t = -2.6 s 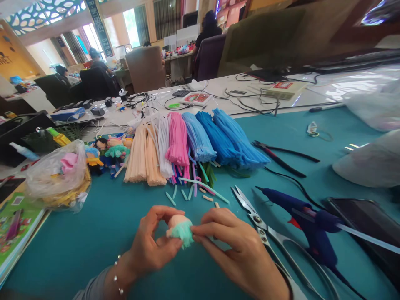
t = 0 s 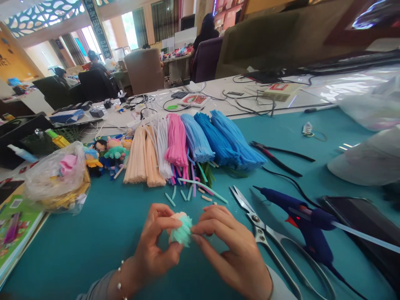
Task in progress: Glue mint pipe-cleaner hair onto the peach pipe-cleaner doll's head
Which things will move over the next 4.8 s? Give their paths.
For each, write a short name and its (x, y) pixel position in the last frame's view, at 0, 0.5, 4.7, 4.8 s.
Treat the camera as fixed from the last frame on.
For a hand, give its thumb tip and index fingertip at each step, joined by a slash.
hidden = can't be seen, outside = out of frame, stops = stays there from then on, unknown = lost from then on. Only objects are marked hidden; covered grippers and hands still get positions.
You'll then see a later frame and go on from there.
peach pipe-cleaner doll with mint hair: (181, 230) (182, 233) (181, 237) (184, 239)
blue hot glue gun: (303, 217) (303, 217) hidden (261, 281)
left hand: (179, 240)/(181, 227) (179, 243)/(180, 222) (174, 223)/(171, 209) (174, 222)/(171, 209)

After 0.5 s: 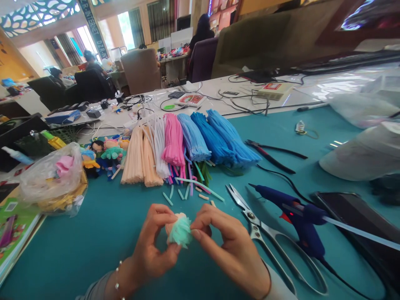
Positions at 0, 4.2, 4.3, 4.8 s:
peach pipe-cleaner doll with mint hair: (179, 231) (178, 235) (181, 237) (180, 240)
blue hot glue gun: (296, 214) hidden (255, 274) (328, 221)
left hand: (176, 242)/(177, 221) (171, 221)/(168, 208) stops

